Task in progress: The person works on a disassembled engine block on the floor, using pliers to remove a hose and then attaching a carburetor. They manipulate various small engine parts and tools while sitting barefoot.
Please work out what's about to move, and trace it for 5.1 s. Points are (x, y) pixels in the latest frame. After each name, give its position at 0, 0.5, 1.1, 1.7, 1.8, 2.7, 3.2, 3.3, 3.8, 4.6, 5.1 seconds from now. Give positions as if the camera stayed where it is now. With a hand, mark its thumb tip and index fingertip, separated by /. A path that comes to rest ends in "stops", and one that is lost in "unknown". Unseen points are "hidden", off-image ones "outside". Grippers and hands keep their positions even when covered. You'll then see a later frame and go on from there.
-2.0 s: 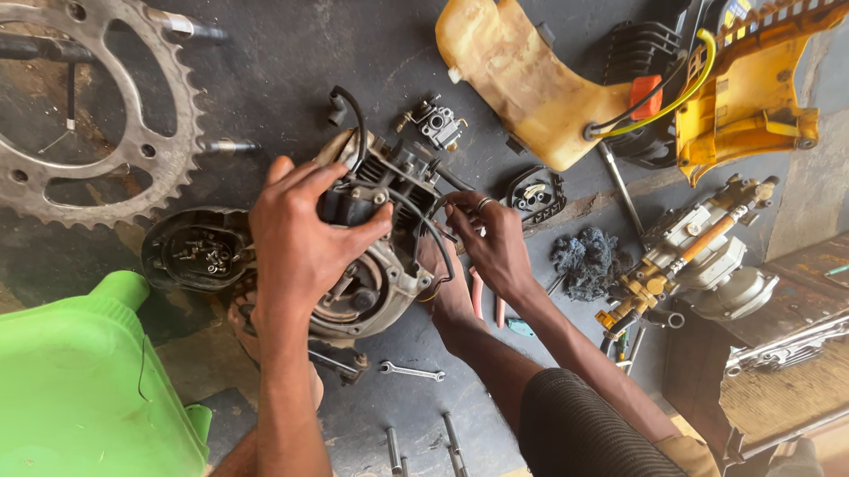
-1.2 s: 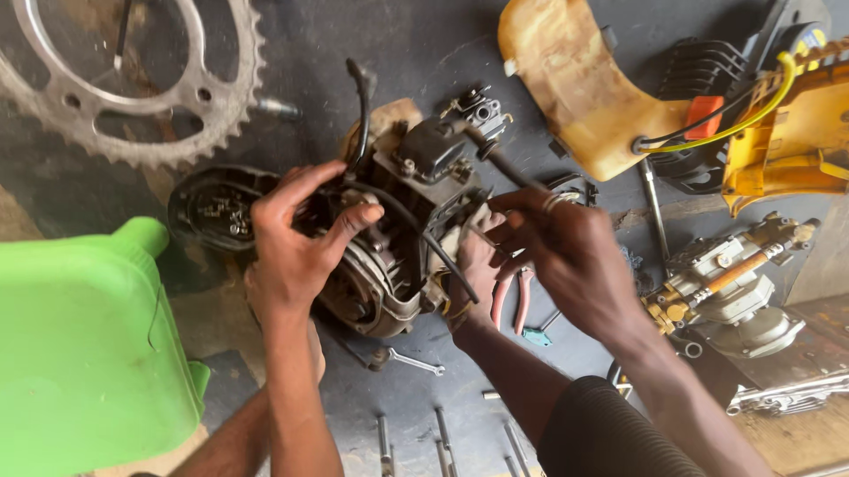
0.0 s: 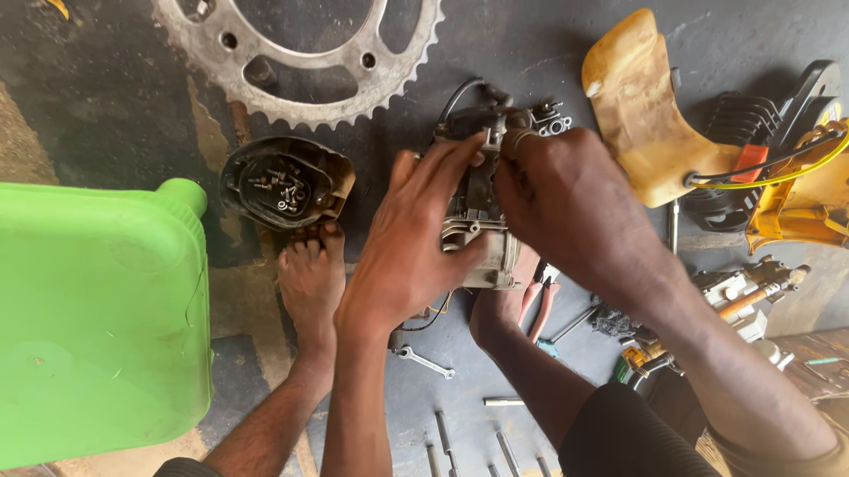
pink-handled pliers: (541, 286) (541, 286) (541, 286) (541, 286) (541, 286) (541, 286) (541, 286) (541, 286) (541, 286) (569, 294) (591, 358)
left hand: (492, 239)/(479, 135) (493, 217)/(501, 152) (485, 193)/(504, 159) (475, 166)/(496, 150) (476, 168)/(495, 154) (463, 171)/(486, 155) (470, 164)/(486, 150) (469, 164)/(487, 151) (453, 164)/(481, 146) (478, 143)/(482, 124) (492, 143)/(481, 112)
right hand: (500, 165)/(521, 177) (528, 158)/(515, 162) (589, 169)/(569, 171) (564, 190)/(552, 185) (609, 167)/(599, 163) (474, 203)/(505, 147) (483, 214)/(509, 154) (518, 215)/(545, 167) (511, 269)/(522, 258) (502, 247)/(520, 228) (531, 247)/(547, 213)

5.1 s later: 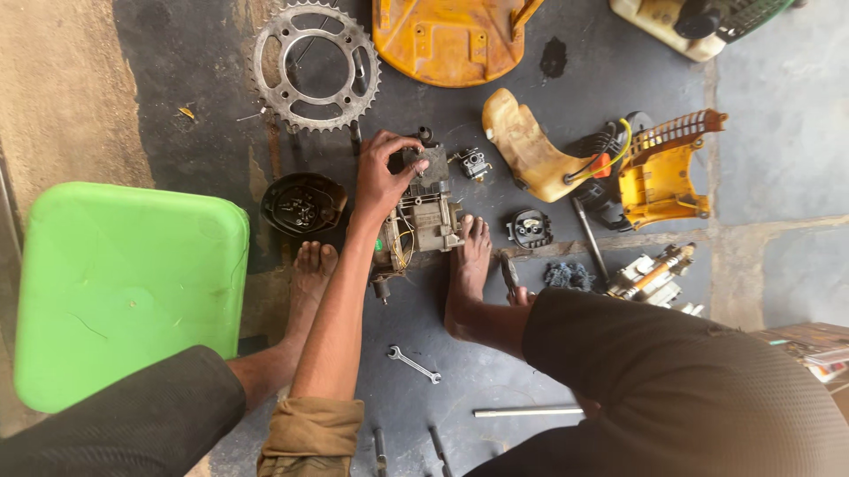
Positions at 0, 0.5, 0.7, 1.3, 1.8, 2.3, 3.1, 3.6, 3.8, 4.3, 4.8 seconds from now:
small metal engine block: (424, 205) (433, 213) (438, 216) (445, 218) (442, 218) (443, 218) stops
pink-handled pliers: (513, 285) outside (823, 290) (423, 262) (422, 237) (426, 231) (437, 230) (436, 228) (435, 225) (426, 219) (420, 212)
left hand: (429, 165)/(420, 148) (444, 176)/(436, 160) (451, 186)/(446, 171) (436, 185)/(432, 165) (435, 187)/(433, 171) (433, 183)/(432, 169) (431, 206)/(438, 169) (434, 208)/(439, 170) (438, 210)/(440, 172) (424, 210)/(439, 170) (425, 205)/(438, 167)
right hand: (470, 234)/(485, 222) (473, 244)/(483, 225) (480, 241)/(487, 211) (417, 298)/(410, 250) (406, 269)/(412, 245) (408, 256)/(409, 220) (407, 229)/(412, 229) (406, 229)/(410, 229) (404, 229)/(409, 228) (407, 225)/(407, 229) (404, 221)/(408, 218)

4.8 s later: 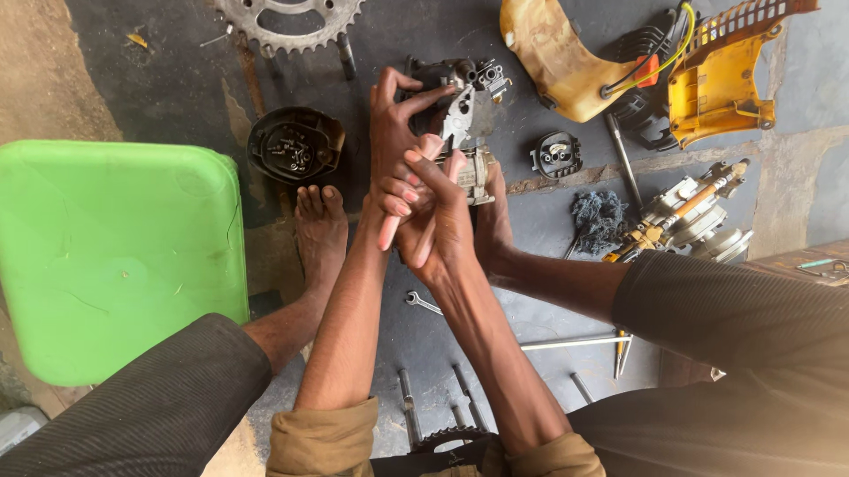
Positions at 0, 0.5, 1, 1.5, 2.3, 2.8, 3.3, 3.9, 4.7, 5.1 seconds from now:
small metal engine block: (466, 147) (466, 145) (466, 145) (471, 150) (446, 139) (449, 138) (443, 133) (440, 135) (446, 141) (445, 139)
pink-handled pliers: (442, 151) (436, 144) (438, 141) (444, 145) (377, 129) (520, 130) (511, 116) (476, 120) (486, 113) (486, 119)
left hand: (437, 135)/(450, 86) (440, 125)/(448, 82) (441, 124)/(449, 80) (448, 129)/(457, 86) (359, 169)/(358, 115) (434, 82)/(415, 78) (429, 96)/(413, 67) (430, 103)/(414, 67) (448, 114)/(417, 83) (477, 131)/(420, 88)
right hand: (415, 159)/(419, 154) (410, 150)/(412, 151) (412, 144)/(409, 144) (422, 150)/(418, 151) (368, 147)/(356, 110) (523, 153)/(525, 135) (514, 139)/(515, 118) (481, 133)/(461, 128) (483, 149)/(494, 161) (492, 165)/(495, 167)

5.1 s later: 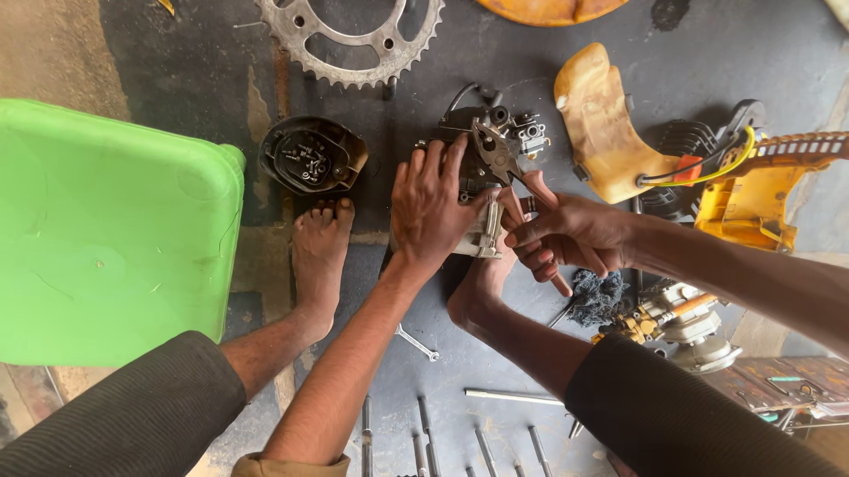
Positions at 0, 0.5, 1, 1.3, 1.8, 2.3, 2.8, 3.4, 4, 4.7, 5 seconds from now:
pink-handled pliers: (519, 188) (519, 193) (518, 197) (510, 203) (517, 201) (505, 209) (543, 271) (529, 298) (529, 292) stops
left hand: (506, 192)/(458, 133) (503, 199)/(462, 138) (500, 203)/(462, 145) (501, 198)/(464, 148) (492, 196)/(471, 141) (487, 201)/(471, 139) (496, 205)/(468, 139) (498, 207)/(487, 134) (486, 193)/(493, 149) (498, 198)/(490, 147) (499, 163)/(475, 112)
right hand: (513, 237)/(515, 238) (513, 244)/(516, 242) (515, 239)/(509, 241) (498, 246)/(497, 247) (501, 238)/(500, 239) (504, 226)/(483, 229) (561, 285)/(543, 267) (521, 312)/(544, 287) (485, 244)/(493, 223) (538, 234)/(558, 193) (505, 152)/(527, 107)

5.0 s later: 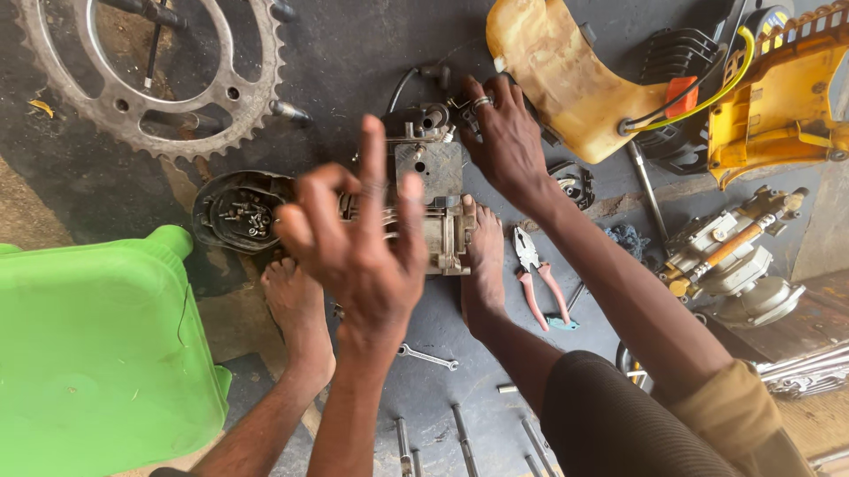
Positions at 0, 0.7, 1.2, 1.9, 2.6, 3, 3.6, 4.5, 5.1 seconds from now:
small metal carburetor: (471, 117) (453, 191) (425, 163) (425, 176) (429, 177) (429, 177) (442, 180) (436, 166) (429, 173)
left hand: (414, 176)/(367, 125) (415, 192)/(418, 166) (405, 172)/(399, 146) (412, 187)/(407, 160) (413, 194)/(416, 180) (424, 215)/(417, 187) (425, 218)/(419, 184) (421, 204)/(411, 179) (416, 207)/(417, 177)
right hand: (460, 131)/(468, 73) (460, 216)/(468, 159) (440, 194)/(438, 129) (451, 207)/(443, 143) (462, 207)/(439, 143) (456, 208)/(436, 142) (464, 213)/(458, 145) (464, 204)/(450, 137) (458, 206)/(446, 147)

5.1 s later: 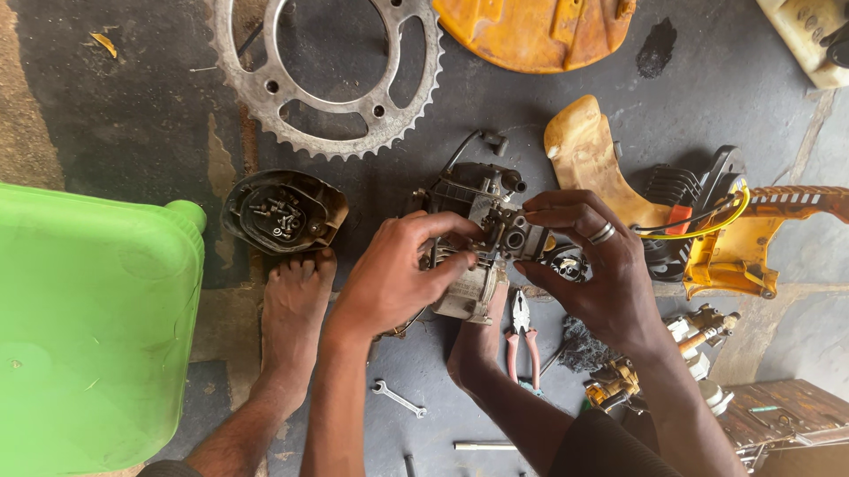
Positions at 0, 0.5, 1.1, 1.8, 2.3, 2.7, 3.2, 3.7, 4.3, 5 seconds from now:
small metal carburetor: (513, 236) (512, 236) (518, 232) (522, 233) (521, 237) (517, 237) (516, 245) (515, 250) (523, 254) (521, 241)
left hand: (477, 260)/(483, 234) (497, 256)/(503, 179) (504, 256)/(509, 203) (509, 264)/(512, 206) (507, 261)/(513, 205) (491, 246)/(510, 207) (490, 245)/(511, 212) (467, 235)/(509, 216) (482, 264)/(515, 228) (490, 256)/(516, 214)

